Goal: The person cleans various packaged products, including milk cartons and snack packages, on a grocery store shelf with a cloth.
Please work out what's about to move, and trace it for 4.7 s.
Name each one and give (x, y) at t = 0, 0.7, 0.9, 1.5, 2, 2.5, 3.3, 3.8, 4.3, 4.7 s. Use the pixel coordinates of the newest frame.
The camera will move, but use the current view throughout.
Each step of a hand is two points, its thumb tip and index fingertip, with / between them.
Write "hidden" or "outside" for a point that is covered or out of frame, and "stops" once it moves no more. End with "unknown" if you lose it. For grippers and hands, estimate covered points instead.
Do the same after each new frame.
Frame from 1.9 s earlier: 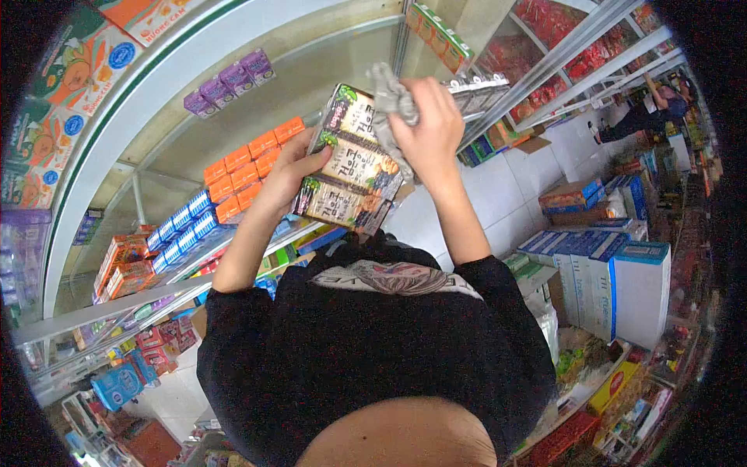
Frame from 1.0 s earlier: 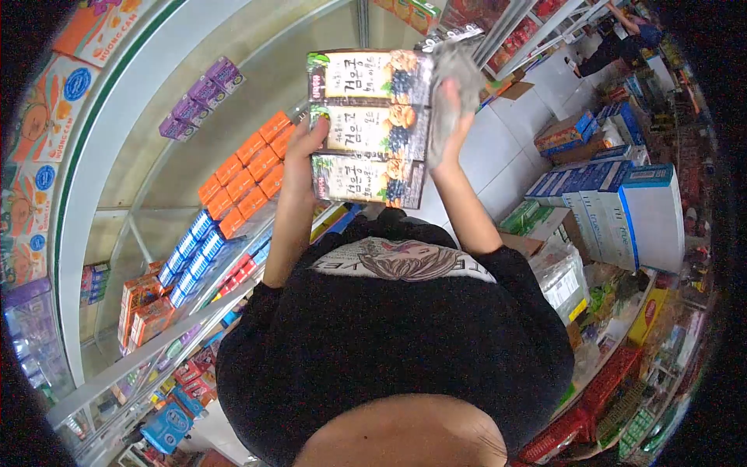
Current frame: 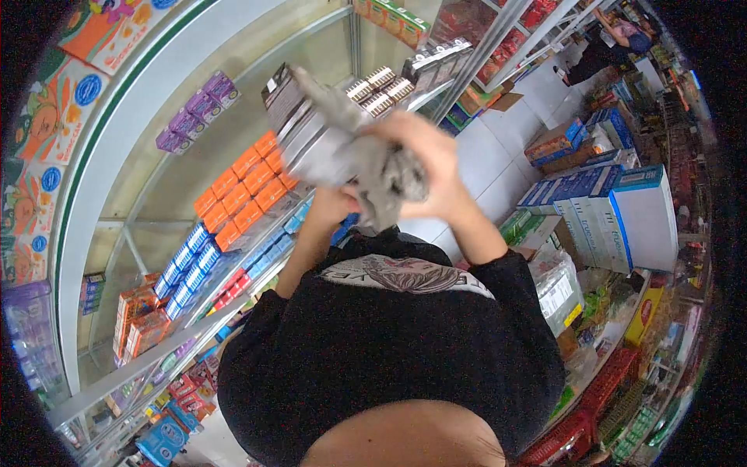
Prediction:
grey cleaning cloth: (376, 166) (358, 133) (390, 115) (406, 168) (442, 145) (391, 139) (474, 222) (462, 229) (457, 232) (455, 223)
three-pack of black soy milk cartons: (313, 126) (321, 161) (325, 154) (324, 145) (379, 121) (353, 92) (418, 29) (414, 35) (421, 42) (423, 44)
left hand: (367, 183)/(364, 135) (337, 131)/(336, 110) (342, 142)/(340, 122) (325, 125)/(330, 116) (343, 113)/(338, 91) (344, 79)/(361, 82) (416, 14)/(420, 23) (408, 18)/(414, 26) (428, 31)/(432, 43) (431, 32)/(436, 38)
right hand: (366, 195)/(375, 131) (373, 156)/(379, 133) (383, 132)/(393, 107) (391, 168)/(397, 145) (418, 153)/(420, 118) (358, 150)/(379, 99) (492, 204)/(497, 203) (485, 211)/(488, 212) (484, 215)/(485, 215) (476, 201)/(478, 197)

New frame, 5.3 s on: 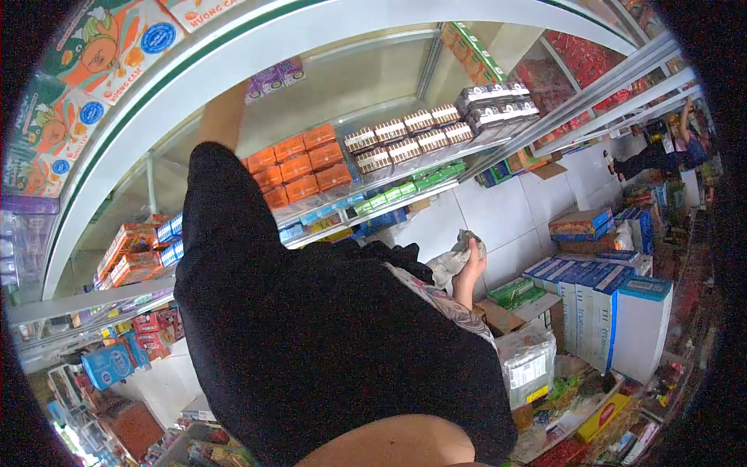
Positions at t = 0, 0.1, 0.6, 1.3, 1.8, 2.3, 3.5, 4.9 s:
grey cleaning cloth: (451, 259) (445, 256) (405, 242) (338, 270) (370, 305) (327, 395) (262, 388) (345, 431)
four-pack of purple milk cartons: (271, 79) (271, 79) (290, 120) (331, 205) (363, 266) (312, 315) (251, 388) (364, 429)
left hand: (339, 59)/(348, 36) (317, 54)/(326, 32) (239, 115)/(238, 81) (300, 244)/(299, 208) (338, 308)/(337, 280) (290, 365)/(292, 340) (239, 428)/(238, 409) (382, 459)/(356, 450)
right hand: (474, 240)/(473, 238) (467, 235)/(466, 234) (415, 216)/(418, 213) (353, 288)/(342, 273) (383, 308)/(371, 306) (339, 392)/(327, 395) (256, 394)/(251, 383) (357, 434)/(347, 440)

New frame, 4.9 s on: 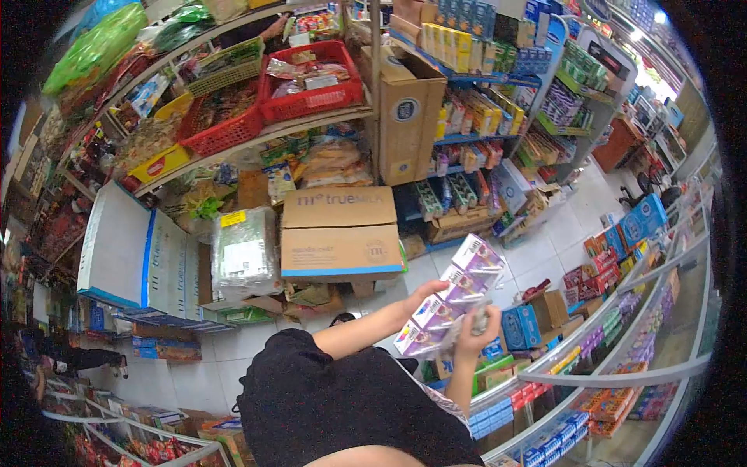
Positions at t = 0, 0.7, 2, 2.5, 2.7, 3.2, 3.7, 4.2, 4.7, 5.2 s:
grey cleaning cloth: (479, 323) (361, 215) (312, 249) (319, 247) (312, 255) (308, 259) (301, 253) (316, 249) (334, 243) (356, 237)
four-pack of purple milk cartons: (451, 297) (335, 238) (281, 196) (279, 198) (278, 204) (269, 190) (267, 179) (257, 205) (240, 193) (266, 183)
left hand: (445, 283)/(470, 293) (322, 214)/(343, 226) (265, 175)/(288, 175) (265, 183)/(287, 178) (261, 187)/(287, 184) (251, 178)/(280, 172) (247, 191)/(269, 173) (237, 188)/(233, 165) (245, 192)/(246, 171) (269, 217)/(286, 185)
right hand: (465, 314)/(477, 310) (363, 200)/(374, 195) (316, 214)/(328, 210) (316, 218)/(315, 220) (307, 232)/(305, 233) (310, 223)/(303, 225) (316, 213)/(302, 210) unknown

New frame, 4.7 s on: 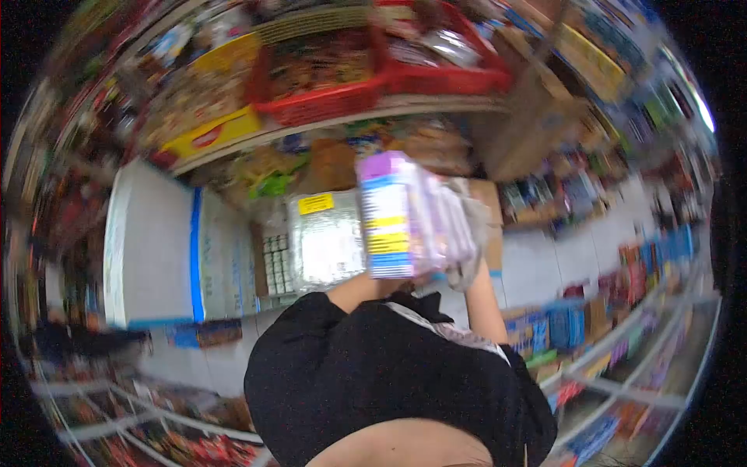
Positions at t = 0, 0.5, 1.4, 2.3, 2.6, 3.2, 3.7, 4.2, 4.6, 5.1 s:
grey cleaning cloth: (522, 293) (554, 296) (547, 452) outside outside outside outside (549, 429) (568, 378) (548, 297)
four-pack of purple milk cartons: (411, 218) (470, 220) (552, 455) hidden hidden hidden outside outside hidden hidden
left hand: (441, 230)/(424, 188) (472, 268)/(481, 218) (577, 466)/outside outside outside outside outside (554, 379)/(561, 367) (537, 346)/(539, 327) (515, 267)/(515, 246)

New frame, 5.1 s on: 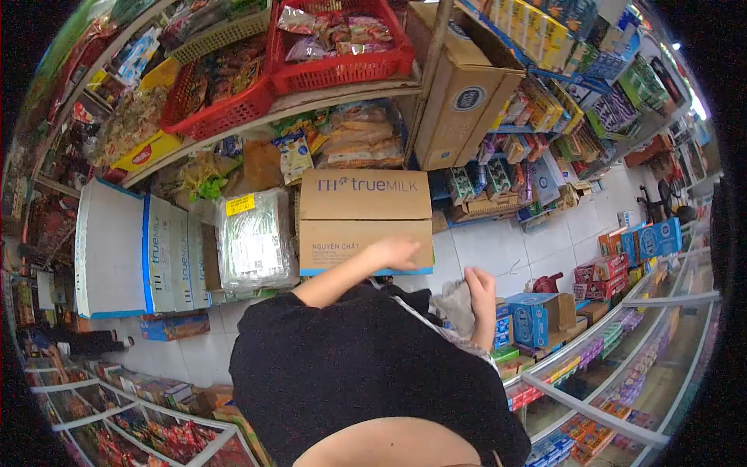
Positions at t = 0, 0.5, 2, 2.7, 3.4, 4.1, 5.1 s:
grey cleaning cloth: (453, 307) (439, 250) (387, 236) (380, 241) (341, 210) (362, 186) (355, 179)
pink seasoning packet: hidden hidden (346, 201) (329, 197) (352, 169) (351, 179) (363, 165)
left hand: (415, 270)/(420, 246) (373, 173)/(371, 155) (334, 200)/(335, 196) (309, 191)/(334, 186) (332, 167)/(357, 166) (338, 175)/(355, 172) (339, 169)/(360, 167)
right hand: (467, 270)/(467, 282) (437, 218)/(438, 228) (365, 205)/(364, 210) (364, 205)/(371, 208) (342, 196)/(348, 188) (355, 162)/(360, 162) (341, 187)/(347, 184)

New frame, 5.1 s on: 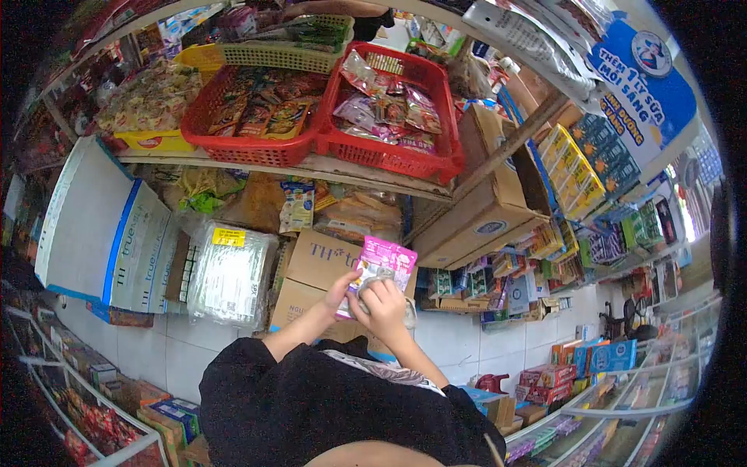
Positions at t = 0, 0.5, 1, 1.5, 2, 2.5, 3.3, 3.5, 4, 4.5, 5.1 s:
grey cleaning cloth: (373, 294) (380, 281) (393, 285) (360, 301) (362, 316) (370, 334) (360, 339) (365, 340) (395, 323) (375, 288) (370, 336)
pink seasoning packet: (381, 273) (375, 276) (372, 289) (362, 272) (356, 273) (356, 313) (356, 303) (363, 299) (367, 291) (367, 305) (385, 124)
left hand: (357, 269)/(376, 273) (360, 265)/(378, 272) (365, 271)/(383, 276) (357, 257)/(372, 260) (356, 256)/(371, 267) (360, 296)/(373, 305) (352, 286)/(369, 296) (354, 285)/(368, 291) (353, 283)/(370, 286) (361, 278)/(371, 274) (390, 77)/(395, 86)
right hand: (357, 296)/(366, 298) (364, 286)/(373, 287) (388, 275)/(394, 279) (347, 303)/(353, 302) (357, 301)/(362, 301) (366, 306)/(370, 308) (353, 312)/(359, 313) (357, 312)/(361, 314) (403, 295)/(405, 299) (371, 276)/(381, 270) (371, 321)/(377, 320)

